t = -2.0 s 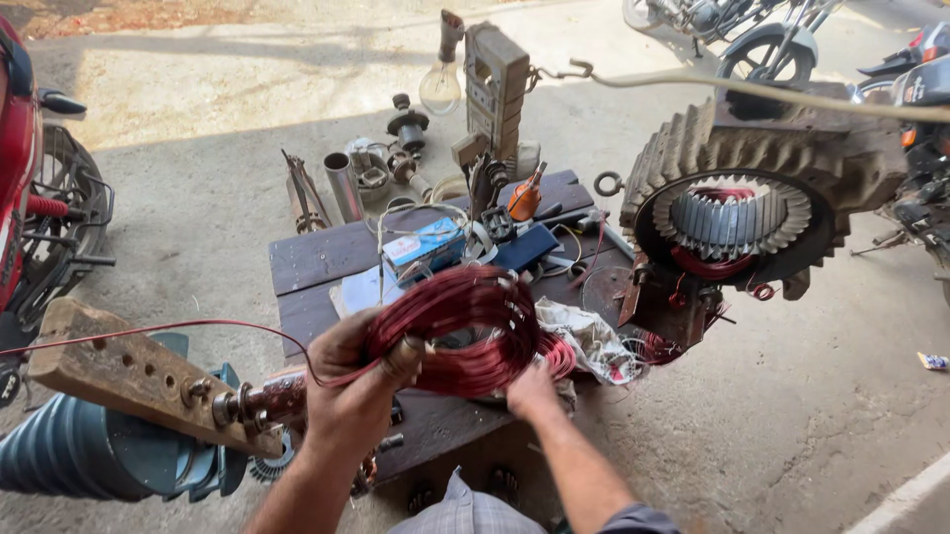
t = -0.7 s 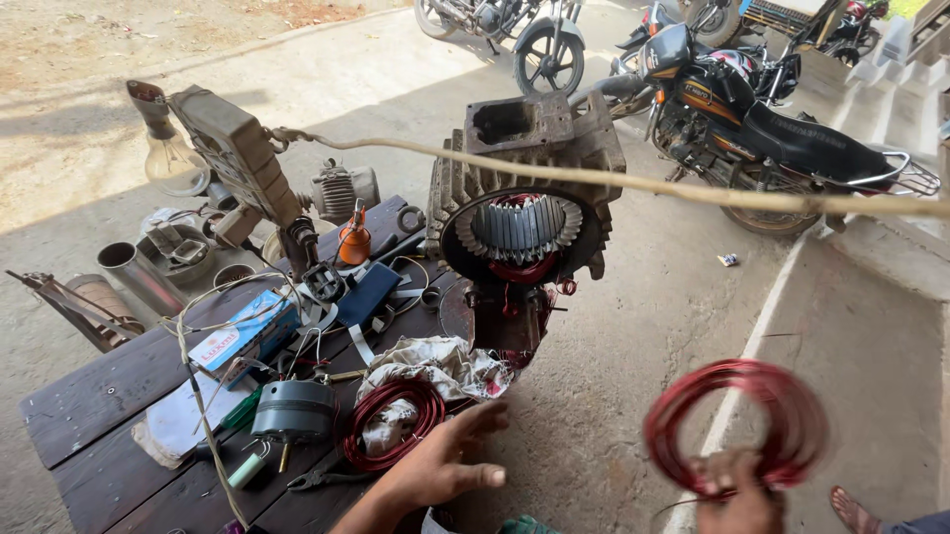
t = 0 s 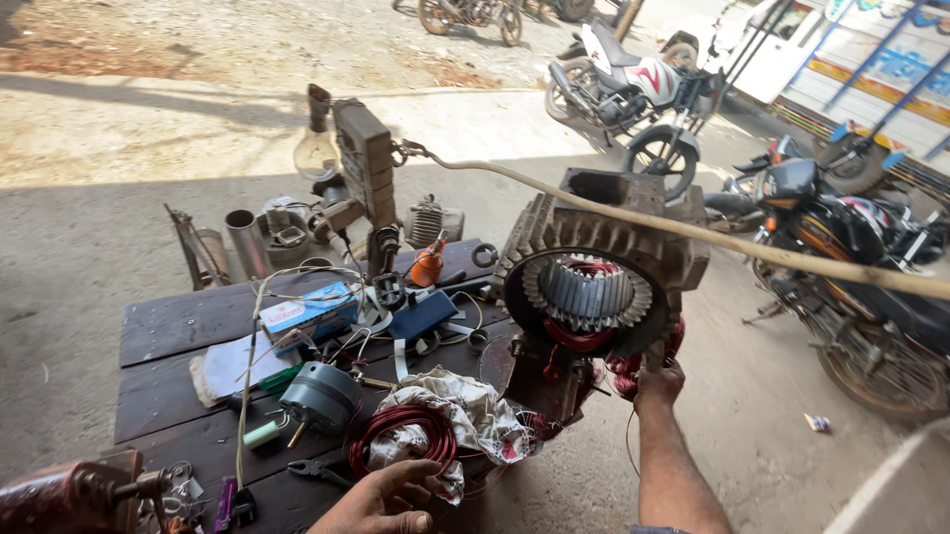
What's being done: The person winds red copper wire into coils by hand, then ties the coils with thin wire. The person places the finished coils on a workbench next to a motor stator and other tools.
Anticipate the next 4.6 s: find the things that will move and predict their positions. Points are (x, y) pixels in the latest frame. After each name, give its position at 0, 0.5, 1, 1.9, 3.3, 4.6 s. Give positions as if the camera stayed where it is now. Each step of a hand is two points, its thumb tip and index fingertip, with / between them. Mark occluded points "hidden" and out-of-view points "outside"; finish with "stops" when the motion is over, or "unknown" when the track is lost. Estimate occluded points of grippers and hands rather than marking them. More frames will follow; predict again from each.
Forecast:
large red copper wire coil: (401, 442) (401, 442) (401, 442) (401, 442) (379, 415) (327, 511)
left hand: (432, 509)/(442, 466) outside/(437, 486) outside/(480, 503) (373, 527)/(374, 506) outside (231, 480)/(242, 466)
right hand: (656, 319)/(648, 331) (572, 342)/(585, 348) (563, 383)/(566, 376) (553, 392)/(567, 352) (348, 421)/(336, 408) (328, 519)/(317, 482)

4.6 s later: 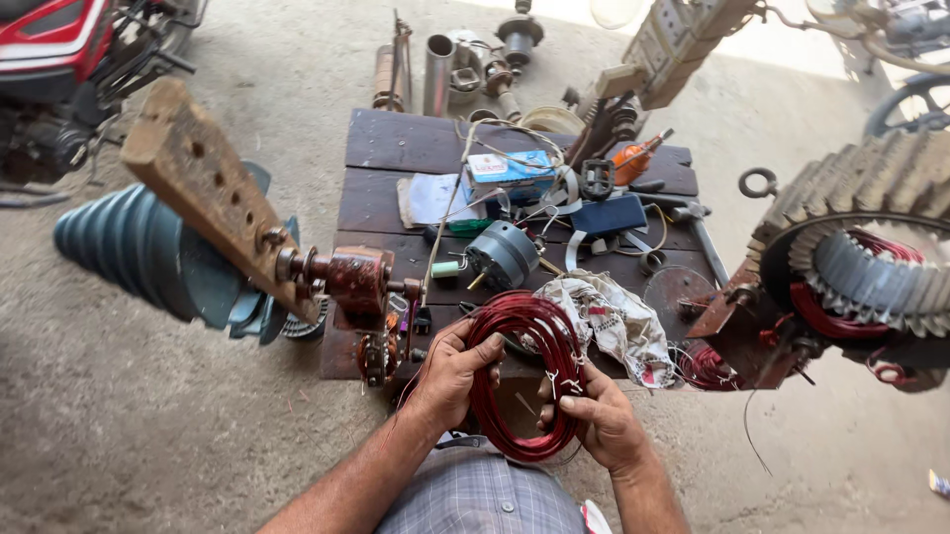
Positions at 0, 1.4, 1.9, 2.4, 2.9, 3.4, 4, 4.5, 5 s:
large red copper wire coil: (524, 375) (508, 413) (514, 378) (522, 345) (527, 355) (546, 388) (544, 370) (531, 352) (541, 351)
white patterned cloth rag: (612, 323) (628, 310) (648, 306) stops
left hand: (499, 335)/(502, 324) (498, 410)/(499, 385) (494, 352)/(500, 350) (503, 316)/(506, 313) (503, 345)/(486, 317) (549, 377)/(535, 350) (568, 382)/(560, 369) (566, 348)/(547, 337) (575, 351)/(569, 342)
right hand: (567, 402)/(551, 362) (578, 332)/(588, 316) (562, 322)/(572, 322) (542, 342)/(532, 328) (539, 364)/(546, 323) (558, 407)/(570, 359) (565, 379)/(581, 329) (570, 370)/(583, 336) (580, 368)/(596, 332)

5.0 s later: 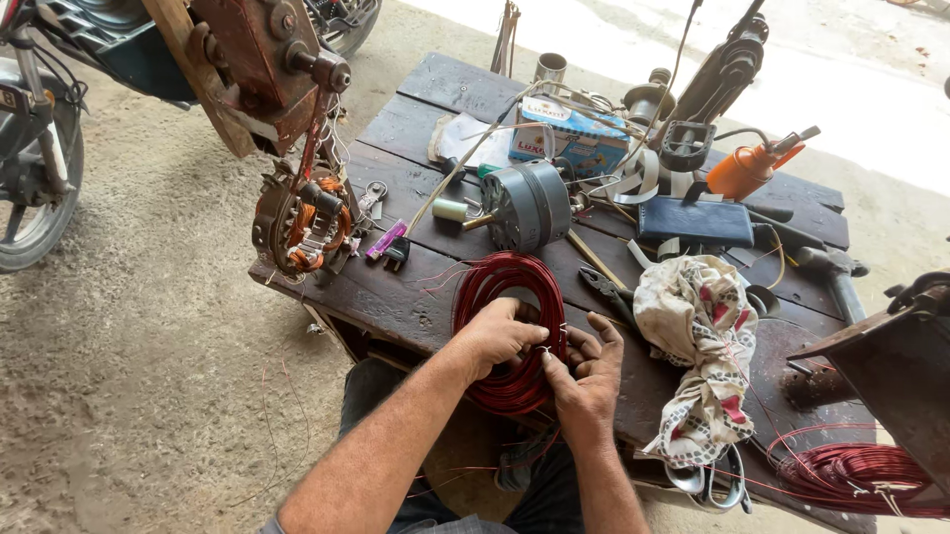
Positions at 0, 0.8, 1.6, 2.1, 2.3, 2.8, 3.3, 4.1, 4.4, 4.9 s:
large red copper wire coil: (509, 331) (533, 352) (567, 360) (567, 361) (568, 362) (566, 347) (572, 354) (599, 347) stops
small red copper wire coil: hidden hidden (477, 299) (433, 285) (435, 288) (435, 280) stops
medium red copper wire coil: hidden hidden hidden hidden hidden hidden (522, 298) (503, 303) (517, 299) (526, 294)
left hand: (549, 329)/(548, 322) (527, 305)/(537, 311) (456, 284)/(481, 273) (405, 241)/(419, 244) (427, 251)/(382, 211) (605, 389)/(594, 346) (524, 312)/(527, 307) (477, 290)/(518, 285) (485, 285)/(528, 289) (494, 277)/(538, 286)
right hand: (547, 356)/(590, 314) (569, 339)/(566, 322) (613, 357)/(614, 337) (607, 351)/(613, 332) (628, 353)/(613, 331) (614, 338)/(610, 319) (618, 332)/(632, 311) (540, 334)/(545, 320) (499, 331)/(513, 299) (510, 321)/(518, 306)

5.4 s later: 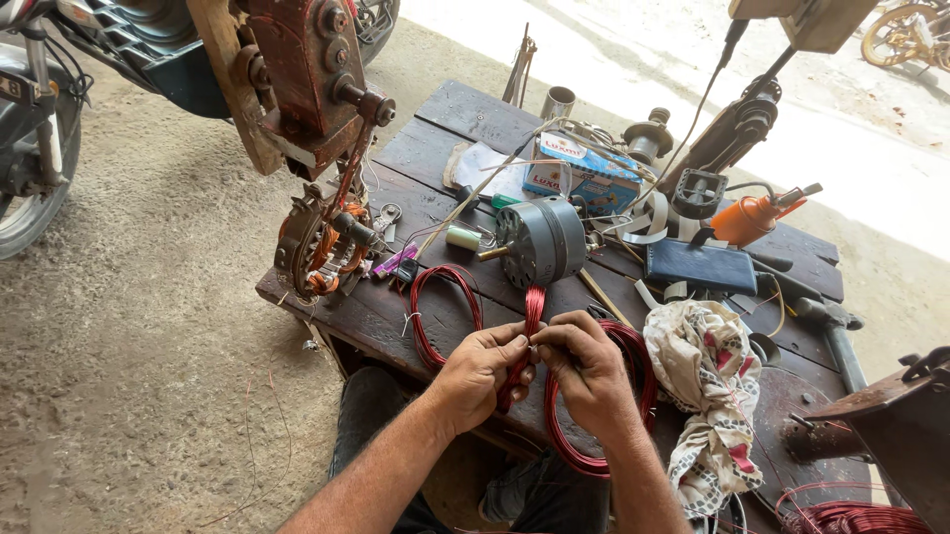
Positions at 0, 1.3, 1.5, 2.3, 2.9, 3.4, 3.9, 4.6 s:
medium red copper wire coil: (524, 347) (533, 347) (534, 346) (532, 352) (514, 338) (504, 328) (511, 308) (510, 335)
left hand: (523, 334)/(545, 331) (537, 344)/(550, 335) (538, 342)/(550, 331) (532, 344)/(546, 340) (496, 304)/(520, 315) (509, 294)/(514, 300) (521, 282)/(521, 274) (526, 324)/(526, 312)
right hand: (542, 351)/(536, 341) (556, 343)/(551, 347) (547, 360)/(547, 354) (562, 355)/(565, 364) unknown

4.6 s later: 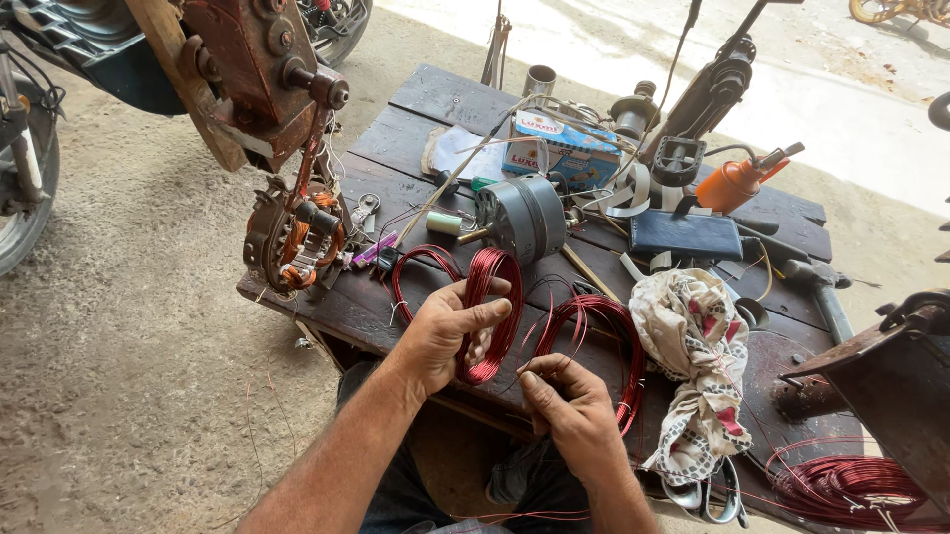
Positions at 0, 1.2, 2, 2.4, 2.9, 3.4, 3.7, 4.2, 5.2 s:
medium red copper wire coil: (488, 316) (491, 321) (464, 324) (447, 304) (465, 307) (470, 318) (478, 323) (474, 324) (481, 330)
left hand: (501, 303)/(503, 292) (512, 325)/(492, 312) (477, 309)/(468, 301) (458, 280)/(449, 276) (477, 294)/(470, 289) (482, 304)/(481, 296) (491, 305)/(493, 305) (482, 296)/(489, 304) (489, 345)/(494, 312)
right hand: (527, 380)/(522, 379) (529, 369)/(516, 365) (629, 372)/(576, 347) (673, 417)/(616, 391) (752, 396)/(679, 353) (722, 384)/(655, 339) (616, 358)/(563, 328) (675, 354)/(615, 324) (605, 367)/(549, 352)

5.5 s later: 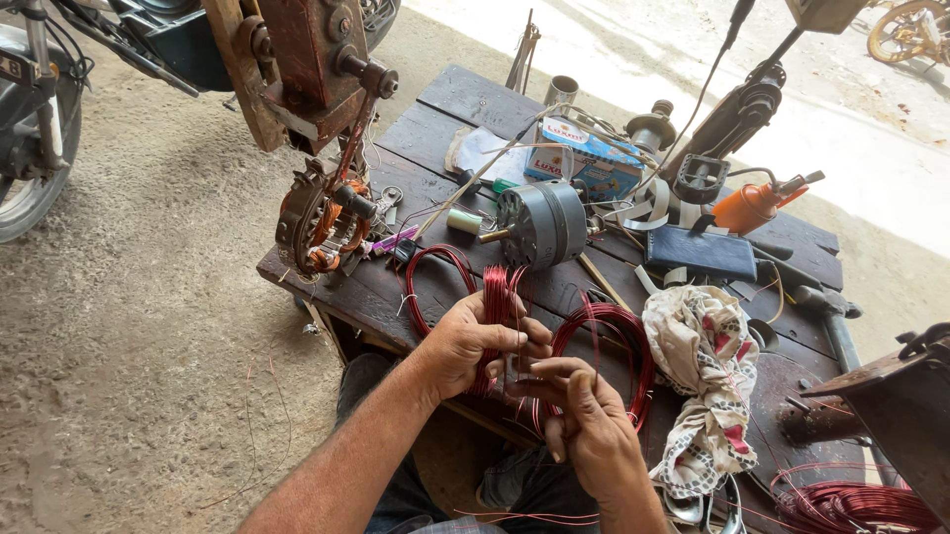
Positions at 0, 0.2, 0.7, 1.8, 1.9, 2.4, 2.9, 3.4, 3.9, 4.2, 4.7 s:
medium red copper wire coil: (502, 329) (505, 331) (484, 331) (484, 319) (485, 323) (487, 324) (487, 315) (490, 320) (508, 323) (518, 324) (500, 324)
left hand: (518, 337)/(521, 308) (529, 340)/(528, 316) (508, 317)/(508, 306) (493, 290)/(496, 296) (497, 291)/(503, 298) (508, 295)/(507, 296) (500, 282)/(504, 285) (506, 284)/(511, 271) (538, 310)/(536, 281) (558, 330)/(545, 292) (526, 310)/(525, 284)
right hand: (584, 366)/(536, 366) (556, 372)/(517, 373) (642, 344)/(626, 327) (746, 406)/(705, 413) (722, 407)/(684, 416) (716, 413)/(678, 416) (740, 478)/(703, 488) (845, 451)/(799, 464) (692, 380)/(654, 395) (582, 352)/(560, 360) (649, 350)/(632, 353)

